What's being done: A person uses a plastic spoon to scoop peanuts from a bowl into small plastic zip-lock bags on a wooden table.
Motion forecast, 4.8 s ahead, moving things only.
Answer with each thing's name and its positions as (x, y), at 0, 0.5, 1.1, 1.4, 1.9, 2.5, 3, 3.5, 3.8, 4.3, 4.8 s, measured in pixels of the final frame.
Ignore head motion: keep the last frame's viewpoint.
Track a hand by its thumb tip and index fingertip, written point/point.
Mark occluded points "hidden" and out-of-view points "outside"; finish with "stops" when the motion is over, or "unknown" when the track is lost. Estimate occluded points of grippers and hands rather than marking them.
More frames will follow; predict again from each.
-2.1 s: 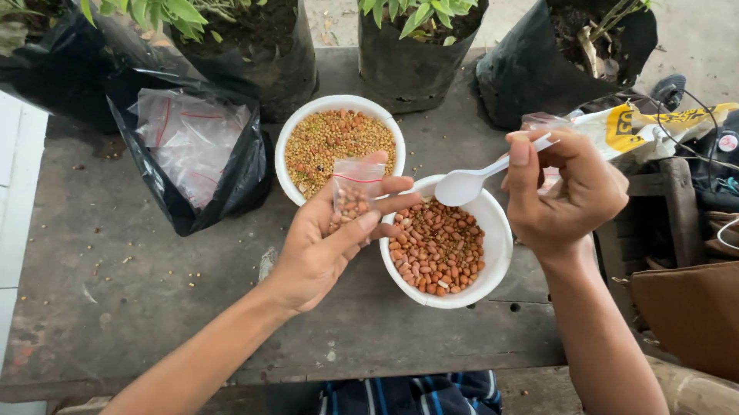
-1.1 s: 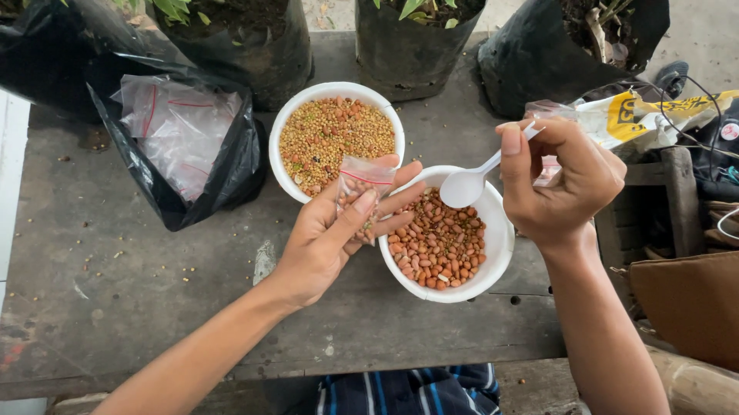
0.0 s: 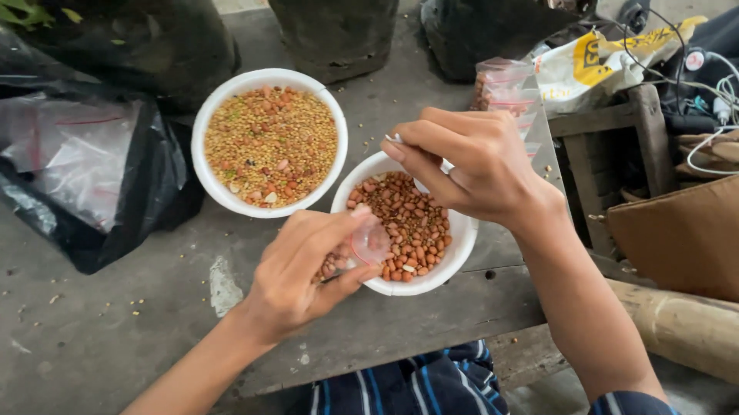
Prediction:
white plastic spoon: (418, 179) (422, 191) (423, 177) (431, 173) (417, 183) (417, 202) (420, 151) (417, 145) (429, 150) (440, 131) (435, 133)
small zip-lock bag of peanuts: (354, 248) (359, 244) (358, 246) (356, 244) (344, 244) (301, 213) (264, 182) (270, 190) (279, 198) (310, 207) (325, 169)
left hand: (377, 269)/(359, 217) (386, 255)/(363, 217) (383, 257)/(356, 217) (381, 255)/(356, 219) (370, 253)/(349, 215) (305, 209)/(318, 185) (284, 188)/(301, 157) (260, 188)/(305, 157) (252, 195)/(313, 162) (286, 213)/(323, 168) (322, 170)/(344, 125)
right hand: (391, 147)/(402, 147) (393, 150)/(412, 160) (418, 111)/(411, 129) (439, 95)/(423, 115) (450, 119)/(426, 128) (508, 235)/(483, 199) (473, 144)/(463, 127) (441, 82)/(426, 97) (434, 78)/(422, 102) (396, 51)/(405, 81) (415, 110)/(434, 109)

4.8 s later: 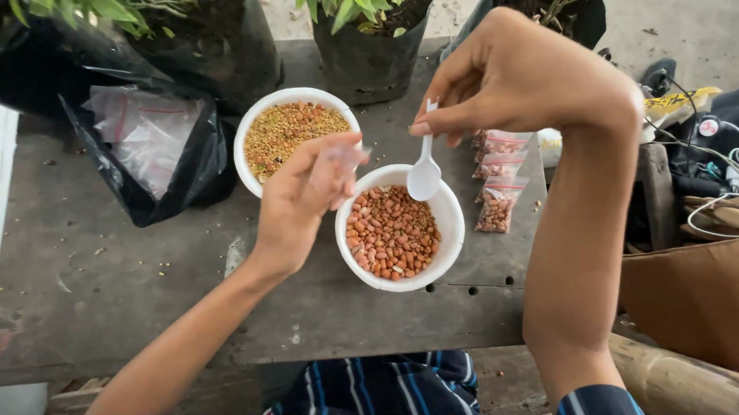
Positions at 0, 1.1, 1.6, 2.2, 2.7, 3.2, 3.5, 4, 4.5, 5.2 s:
white plastic spoon: (426, 154) (407, 174) (406, 169) (412, 167) (425, 146) (419, 126) (417, 147) (426, 143) (452, 118) (405, 133)
small zip-lock bag of peanuts: (335, 171) (404, 299) (359, 330) (313, 302) (321, 254) (349, 172) (362, 180) (373, 202) (372, 205) (365, 201)
white bowl of peanuts: (400, 227) (397, 213) (398, 223) (403, 225) (414, 195) stops
left hand: (332, 169)/(356, 140) (416, 281)/(425, 273) (394, 327)/(389, 336) (328, 281)/(352, 308) (342, 239)/(361, 259) (349, 166)/(369, 134) (378, 201)/(380, 141) (398, 223)/(385, 171) (406, 221)/(382, 167) (400, 213)/(373, 154)
right hand: (411, 134)/(428, 136) (387, 153)/(407, 158) (383, 147)/(401, 155) (390, 150)/(412, 151) (413, 123)/(423, 130) (406, 100)/(413, 104) (402, 125)/(409, 129) (410, 110)/(423, 121) (458, 64)/(487, 69) (401, 91)/(431, 92)

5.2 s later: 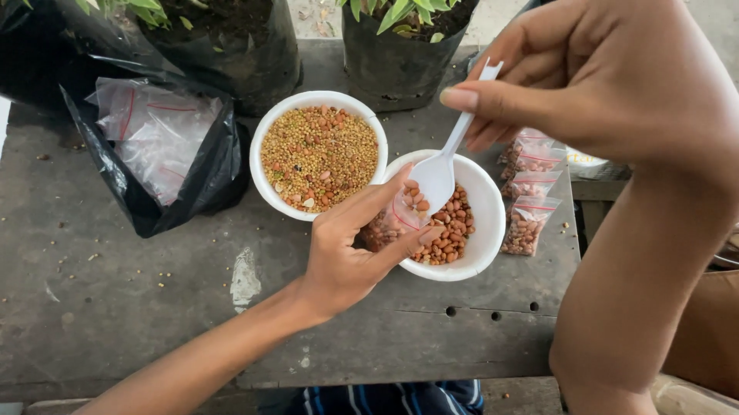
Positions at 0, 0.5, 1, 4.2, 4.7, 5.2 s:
white plastic spoon: (450, 148) (466, 142) (509, 131) (472, 166) (466, 174) (468, 160)
small zip-lock bag of peanuts: (394, 219) (394, 215) (377, 197) (387, 227) (393, 220) (402, 230)
left hand: (432, 233)/(406, 167) (425, 230)/(409, 164) (372, 181)/(418, 146) (399, 255)/(407, 193) (404, 249)/(398, 178) (425, 250)/(407, 204)
right hand: (451, 101)/(484, 103) (476, 75)/(503, 79) (490, 86)/(520, 110) (554, 92)/(614, 126) (460, 138)/(453, 139) (477, 122)/(481, 126)

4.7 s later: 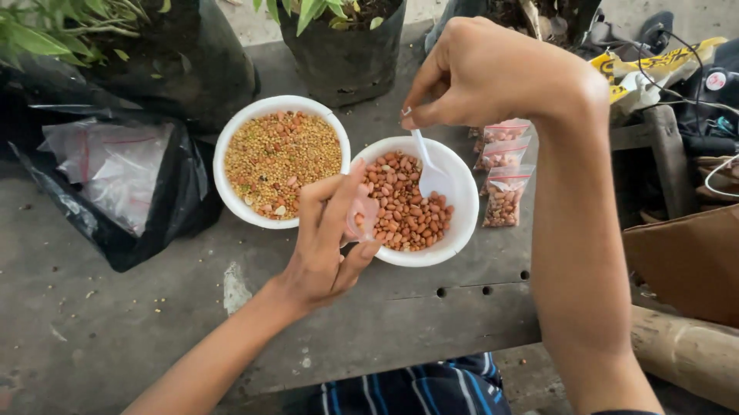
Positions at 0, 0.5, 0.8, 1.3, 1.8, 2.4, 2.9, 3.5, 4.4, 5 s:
white plastic spoon: (424, 158) (418, 145) (413, 154) (420, 162) (424, 139) (385, 141) (392, 156) (434, 127) (403, 149) (405, 169)
small zip-lock bag of peanuts: (359, 216) (371, 223) (374, 223) (377, 223) (366, 217) (353, 220) (354, 220) (327, 201) (342, 222) (362, 215)
left hand: (374, 242)/(357, 173) (398, 239)/(369, 198) (401, 237)/(370, 211) (404, 235)/(375, 215) (401, 229)/(355, 192) (392, 227)/(349, 186) (391, 229)/(350, 189) (355, 202)/(348, 153) (368, 227)/(352, 178) (374, 242)/(367, 176)
right hand: (416, 121)/(411, 122) (426, 103)/(433, 106) (416, 116)/(420, 116) (409, 118)/(412, 124) (401, 70)/(409, 85) (391, 60)/(400, 65) (412, 28)/(431, 49) (435, 66)/(441, 69) (405, 109)/(405, 117) (405, 125)/(410, 140)

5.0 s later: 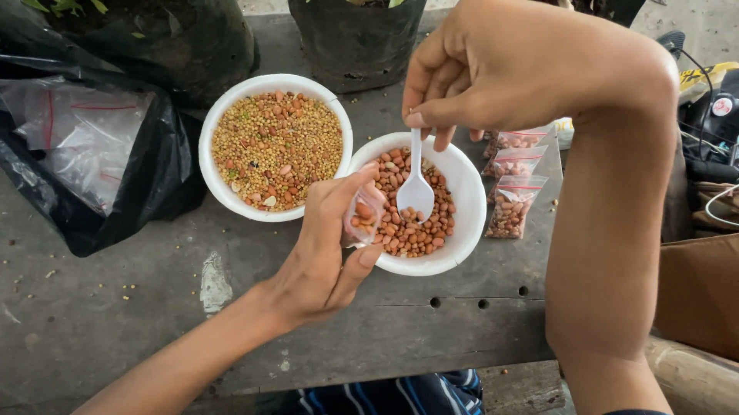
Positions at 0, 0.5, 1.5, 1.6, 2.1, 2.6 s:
white plastic spoon: (416, 169) (427, 135) (379, 146) (375, 162) (427, 91) (416, 132)
small zip-lock bag of peanuts: (361, 216) (368, 223) (340, 219) (338, 221) (347, 214) (362, 222)
left hand: (373, 247)/(371, 173) (395, 237)/(364, 181) (380, 229)/(329, 166) (379, 229)/(329, 165) (380, 236)/(347, 179) (390, 238)/(356, 188)
right hand: (420, 120)/(422, 137) (416, 61)/(413, 78) (409, 10)/(420, 22) (411, 12)/(420, 23) (453, 15)/(453, 22) (440, 111)/(433, 121)

